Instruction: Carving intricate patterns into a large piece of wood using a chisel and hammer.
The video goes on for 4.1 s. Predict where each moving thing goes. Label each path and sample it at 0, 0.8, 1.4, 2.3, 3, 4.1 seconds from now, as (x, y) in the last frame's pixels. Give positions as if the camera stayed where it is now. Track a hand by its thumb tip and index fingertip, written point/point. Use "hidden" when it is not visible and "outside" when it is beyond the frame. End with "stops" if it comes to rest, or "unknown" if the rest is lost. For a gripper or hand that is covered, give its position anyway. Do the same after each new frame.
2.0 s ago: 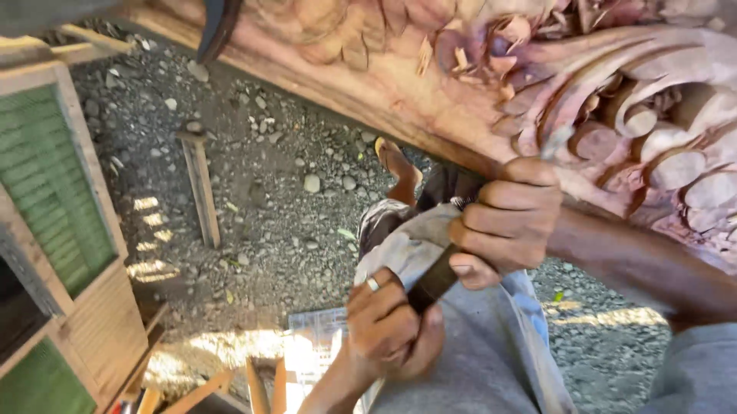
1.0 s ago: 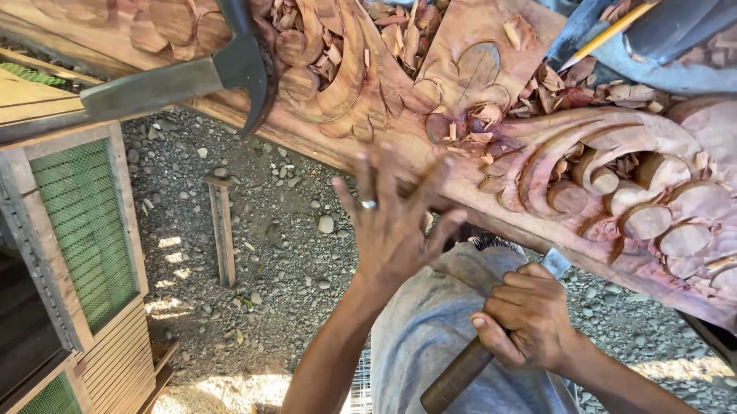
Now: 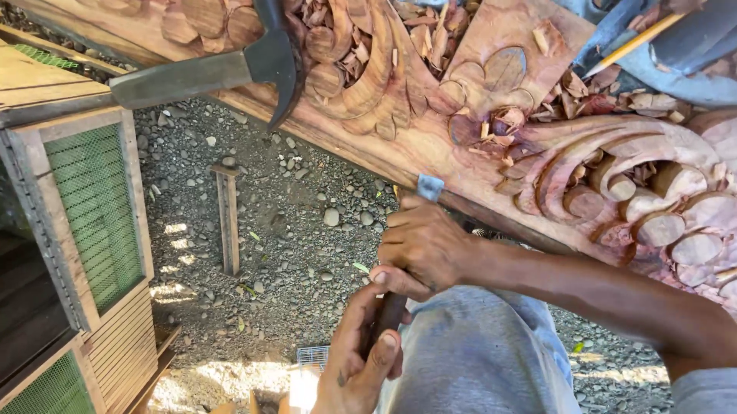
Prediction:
wood chisel with dark handle: (403, 274) (406, 260) (393, 249) (403, 252) (397, 241) (405, 254)
left hand: (386, 336)/(387, 281) (389, 304)/(391, 291) (355, 326)/(352, 331) (388, 299)/(386, 283) (363, 301)/(362, 300) (384, 307)/(386, 282)
right hand: (378, 280)/(408, 268) (379, 275)/(408, 259) (372, 259)/(403, 250) (377, 264)/(405, 254) (382, 239)/(403, 239) (382, 264)/(406, 260)

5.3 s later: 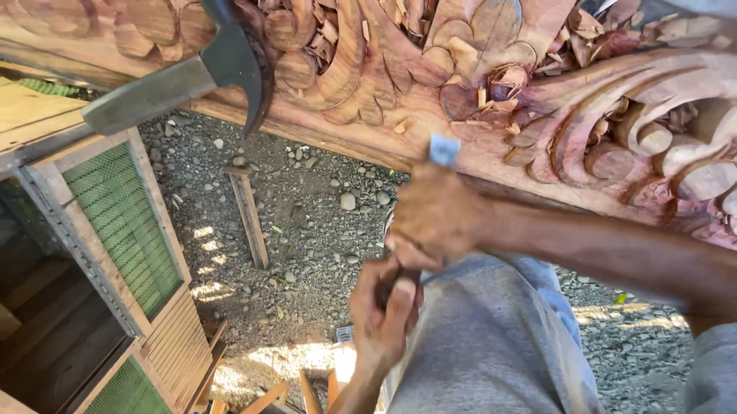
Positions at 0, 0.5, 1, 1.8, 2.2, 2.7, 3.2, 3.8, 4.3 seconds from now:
wood chisel with dark handle: (415, 228) (414, 225) (412, 209) (388, 230) (482, 297) (421, 253) (424, 226) stops
left hand: (400, 277)/(402, 262) (397, 280)/(401, 261) (392, 266)/(394, 244) (339, 307)/(337, 315) (438, 351)/(409, 368) (411, 305)/(410, 281) (411, 284)/(409, 265) (411, 276)/(412, 255) (409, 292)/(407, 269)
right hand: (396, 242)/(416, 237) (389, 241)/(413, 233) (387, 229)/(413, 225) (379, 210)/(402, 213) (454, 300)/(450, 277) (395, 272)/(424, 256) (394, 240)/(424, 238) (397, 230)/(422, 229) (397, 245)/(425, 239)

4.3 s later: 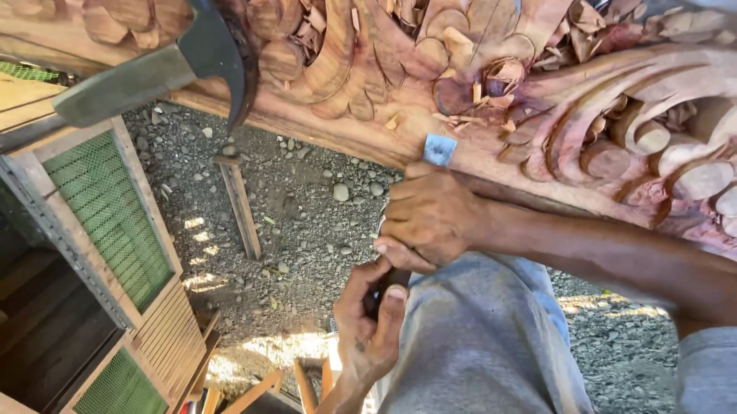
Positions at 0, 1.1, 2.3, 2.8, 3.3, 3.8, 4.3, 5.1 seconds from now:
wood chisel with dark handle: (412, 228) (410, 222) (421, 240) (419, 221) (427, 248) (434, 242) (434, 227) (501, 319)
left hand: (395, 300)/(394, 275) (391, 280)/(391, 258) (402, 299)/(401, 275) (403, 287)/(403, 261) (409, 310)/(407, 283) (415, 302)/(415, 275) (417, 291)/(415, 269) (423, 330)/(447, 302)
right hand: (383, 253)/(411, 246) (379, 233)/(408, 231) (395, 253)/(424, 252) (388, 235)/(420, 234) (399, 268)/(426, 263) (407, 256)/(432, 253) (411, 240)/(435, 237) (489, 312)/(497, 296)

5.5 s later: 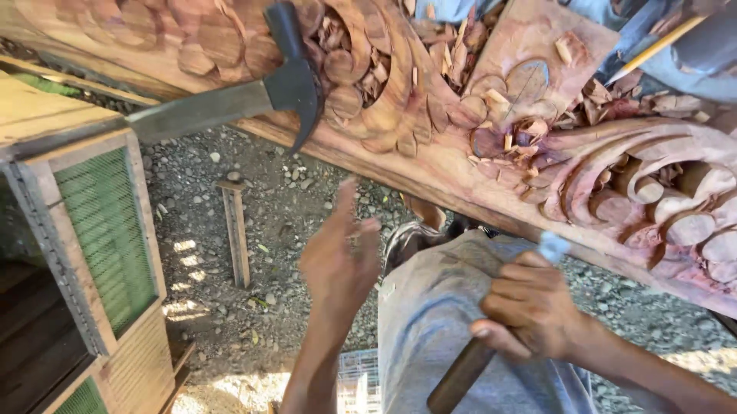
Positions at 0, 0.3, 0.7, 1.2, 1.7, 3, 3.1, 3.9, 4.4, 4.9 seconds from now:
wood chisel with dark handle: (495, 328) (410, 252) (403, 248) (402, 245) (394, 247) (394, 222) (399, 209) (392, 221) (402, 258) (405, 249)
left hand: (387, 227)/(370, 188) (399, 310)/(396, 267) (379, 301)/(384, 270) (380, 296)/(388, 282) (354, 326)/(353, 323) (351, 304)/(344, 311) (350, 294)/(343, 302) (344, 293)/(338, 306) (386, 314)/(388, 276) (382, 298)/(390, 269)
right hand: (470, 322)/(501, 316) (388, 273)/(417, 255) (379, 271)/(404, 248) (377, 269)/(406, 247) (377, 250)/(406, 239) (381, 227)/(401, 223) (383, 223)/(404, 219) (380, 214)/(403, 215) (376, 280)/(408, 263) (382, 271)/(411, 252)

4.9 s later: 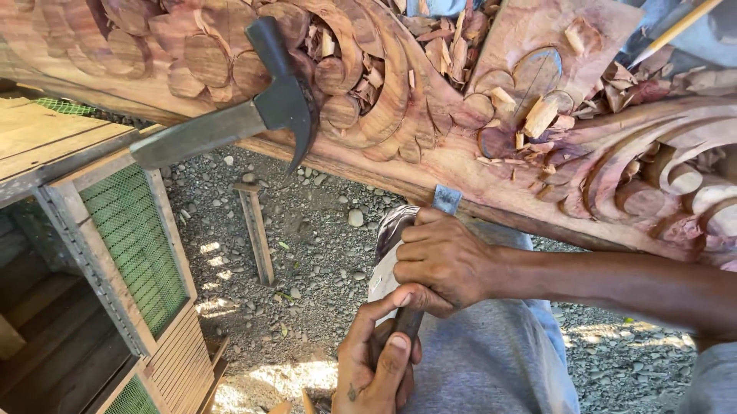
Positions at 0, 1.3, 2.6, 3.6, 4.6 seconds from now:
wood chisel with dark handle: (420, 278) (427, 271) (429, 281) (438, 260) (422, 248)
left hand: (398, 335)/(405, 296) (406, 322)/(406, 299) (403, 346)/(386, 313) (418, 318)/(416, 294) (365, 331)/(365, 342)
right hand: (397, 307)/(426, 281) (406, 287)/(433, 277) (409, 272)/(436, 271) (415, 279)/(439, 274) (399, 244)/(422, 248)

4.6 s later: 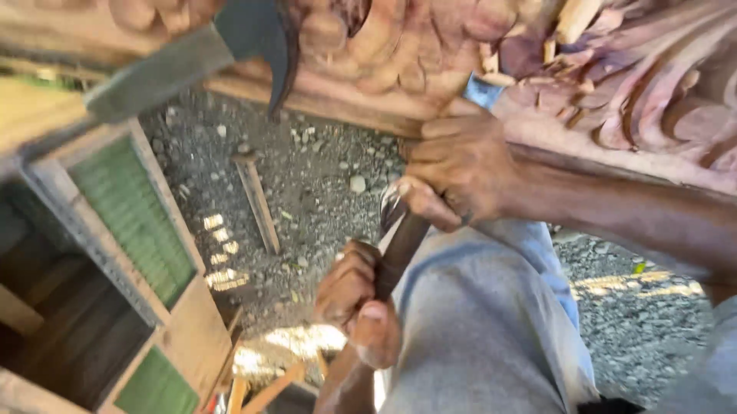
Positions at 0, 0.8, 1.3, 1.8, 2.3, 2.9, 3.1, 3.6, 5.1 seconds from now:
wood chisel with dark handle: (430, 193) (388, 169) (452, 226) (445, 215) (447, 189) (448, 184) (444, 180) (437, 212) (455, 228)
left hand: (366, 292)/(370, 304) (287, 239)/(296, 252) (431, 300)/(435, 249) (426, 277)/(431, 256) (430, 249)/(434, 228) (427, 253)/(431, 230) (421, 248)/(427, 229) (413, 275)/(414, 247) (430, 287)/(431, 257)
right hand: (402, 190)/(430, 193) (386, 138)/(407, 157) (423, 249)/(450, 230) (417, 245)/(451, 220) (423, 211)/(452, 204) (420, 204)/(452, 196) (418, 200)/(444, 195) (415, 222)/(443, 211) (428, 236)/(460, 232)

